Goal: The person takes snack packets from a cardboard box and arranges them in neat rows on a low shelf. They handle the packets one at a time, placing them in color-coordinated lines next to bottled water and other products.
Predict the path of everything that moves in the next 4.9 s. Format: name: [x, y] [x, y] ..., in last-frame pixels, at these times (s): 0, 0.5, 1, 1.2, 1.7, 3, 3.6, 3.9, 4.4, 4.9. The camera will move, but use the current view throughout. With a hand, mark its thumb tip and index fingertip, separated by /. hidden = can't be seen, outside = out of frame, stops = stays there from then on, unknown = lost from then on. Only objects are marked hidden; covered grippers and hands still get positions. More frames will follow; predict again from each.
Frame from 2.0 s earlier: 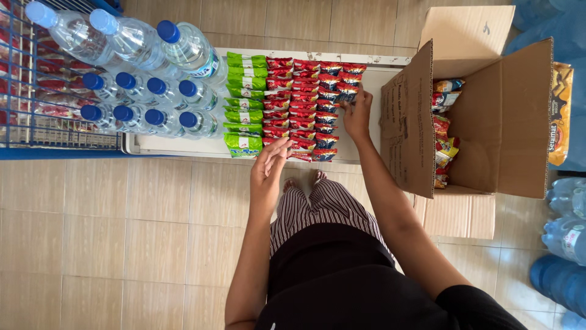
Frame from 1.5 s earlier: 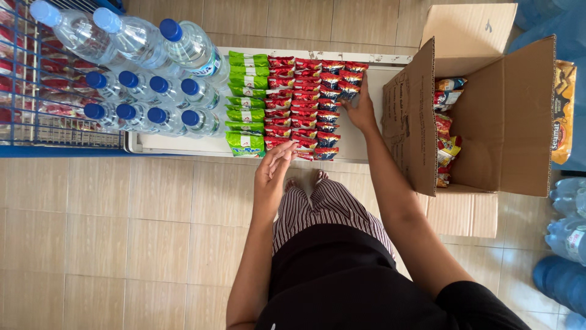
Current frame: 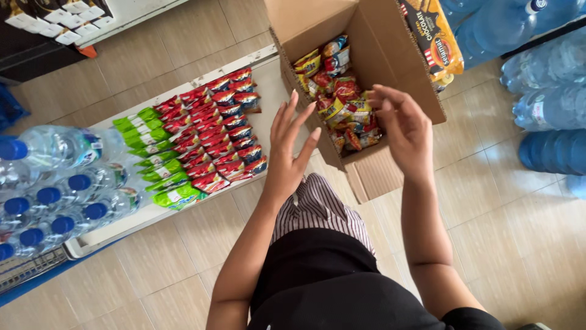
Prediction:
red and blue snack packet: [335, 46] [335, 46] [339, 52] [330, 59] [354, 76] [298, 102] [295, 114] [240, 149] [215, 175] [218, 180]
red and blue snack packet: [337, 62] [337, 62] hidden hidden hidden [364, 111] [315, 146] [263, 162] [269, 126] [270, 95]
left hand: [319, 134]/[313, 106] [307, 126]/[298, 107] [308, 127]/[300, 106] [308, 127]/[316, 111] [320, 107]/[318, 81] [303, 122]/[284, 99] [307, 149]/[293, 123] [265, 165]/[236, 143] [222, 182]/[209, 169] [223, 187]/[215, 175]
right hand: [383, 102]/[374, 86] [334, 76]/[327, 57] [333, 67]/[327, 55] [337, 66]/[327, 55] [365, 89]/[368, 74] [385, 97]/[383, 89] [324, 132]/[323, 111] [269, 178]/[273, 136] [268, 141]/[274, 123] [270, 103]/[276, 91]

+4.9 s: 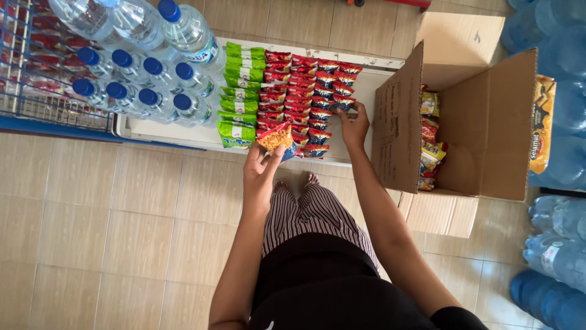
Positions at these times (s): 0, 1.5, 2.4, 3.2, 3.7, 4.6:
right hand: [339, 110]/[349, 103] [344, 118]/[358, 98] [354, 83]/[356, 83] [346, 96]/[349, 96] [340, 106]/[361, 95] [333, 120]/[359, 103]

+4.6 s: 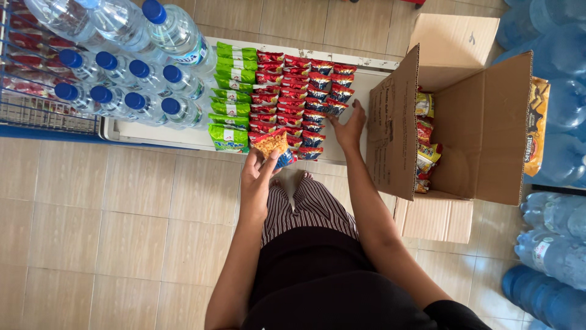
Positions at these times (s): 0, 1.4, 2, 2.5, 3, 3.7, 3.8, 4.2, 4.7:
red and blue snack packet: [273, 148] [269, 150] [272, 149] [295, 134] [352, 110] [331, 134] [351, 123] [344, 114] [338, 109]
red and blue snack packet: [335, 109] [333, 104] [335, 105] [339, 95] stops
left hand: [275, 153]/[271, 141] [269, 155]/[268, 146] [274, 155]/[271, 147] [295, 141]/[295, 134] [304, 138]/[306, 126] [305, 148]/[304, 135] [304, 146]/[305, 135] [293, 148]/[299, 141] [288, 151]/[294, 145]
right hand: [329, 117]/[356, 100] [321, 112]/[358, 71] [323, 117]/[360, 77] [335, 124]/[342, 100] [352, 122]/[357, 115] [336, 142]/[339, 130] [348, 134]/[355, 123] [341, 121]/[353, 104] [337, 119]/[349, 101]

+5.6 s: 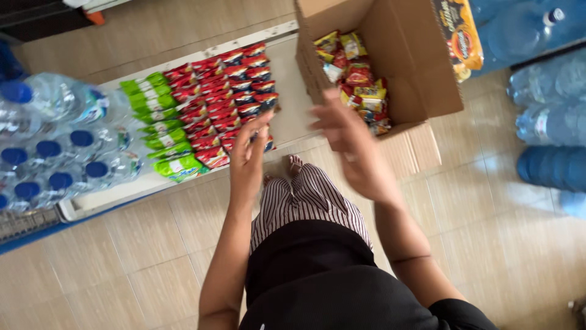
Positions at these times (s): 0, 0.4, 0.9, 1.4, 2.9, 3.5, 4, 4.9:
red and blue snack packet: [332, 72] [332, 72] [318, 73] [362, 72] [320, 84] [374, 50] [351, 76] [310, 97]
red and blue snack packet: hidden hidden hidden hidden [354, 104] [430, 51] [365, 76] [299, 81]
left hand: [263, 131]/[270, 117] [354, 113]/[356, 90] [328, 119]/[324, 95] [350, 109]/[332, 78] [319, 93]/[311, 83] [379, 65]/[358, 28] [343, 76]/[338, 51] [285, 90]/[286, 80]
right hand: [335, 133]/[333, 94] [419, 87]/[415, 62] [324, 84]/[315, 67] [368, 82]/[363, 61] [360, 114]/[349, 104] [447, 74]/[454, 54] [408, 75]/[404, 42] [401, 86]/[388, 76]

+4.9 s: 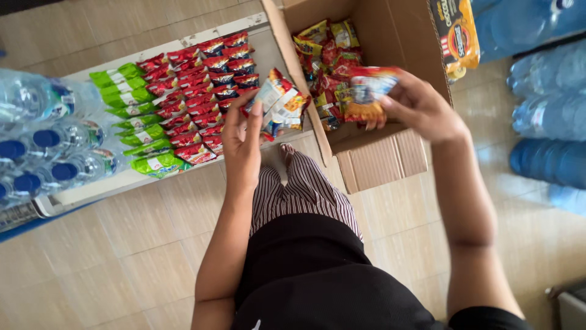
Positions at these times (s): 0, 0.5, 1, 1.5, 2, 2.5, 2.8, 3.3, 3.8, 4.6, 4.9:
red and blue snack packet: [284, 115] [211, 116] [191, 157] [190, 165] [209, 154] [232, 156] [245, 137] [222, 147] [211, 165] [257, 169] [262, 161]
red and blue snack packet: [273, 97] [192, 104] [175, 149] [173, 160] [197, 146] [249, 137] [255, 162] [296, 112] [284, 107] [274, 118] [274, 118]
red and blue snack packet: [371, 93] [301, 153] [287, 106] [279, 100] [270, 106] stops
left hand: [257, 108]/[260, 94] [174, 126]/[176, 108] [159, 170]/[162, 154] [158, 180]/[162, 164] [188, 162]/[187, 147] [208, 154]/[221, 137] [241, 144]/[243, 130] [224, 149]/[212, 128] [211, 170]/[199, 152] [247, 177]/[247, 164] [240, 174]/[245, 160]
right hand: [383, 101]/[371, 87] [307, 176]/[305, 139] [283, 114]/[290, 98] [280, 111]/[284, 93] [278, 115]/[279, 96] [260, 149]/[262, 128] [272, 169]/[266, 159] [296, 120]/[307, 99] [288, 116]/[295, 97] [283, 133]/[261, 128] [286, 150]/[276, 141]

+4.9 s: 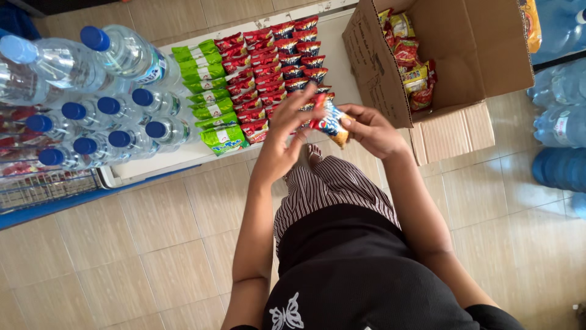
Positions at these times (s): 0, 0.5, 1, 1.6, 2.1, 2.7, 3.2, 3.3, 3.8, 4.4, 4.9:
open cardboard box: [435, 46] [435, 46] [435, 46] [435, 46] [435, 46] [435, 46] [435, 46] [435, 46] outside outside outside
left hand: [312, 128]/[322, 113] [317, 135]/[306, 96] [300, 121]/[303, 89] [309, 128]/[303, 89] [357, 115]/[335, 77] [434, 101]/[399, 73] [380, 112]/[377, 115] [383, 121]/[378, 108] [396, 48]/[398, 17] outside [425, 7]/[429, 1]
right hand: [346, 118]/[333, 112] [335, 120]/[342, 108] [330, 122]/[336, 105] [333, 126]/[344, 101] [479, 117]/[497, 104] [494, 79]/[498, 76] [518, 82]/[510, 85] [530, 82]/[522, 82] outside outside outside/[561, 82]

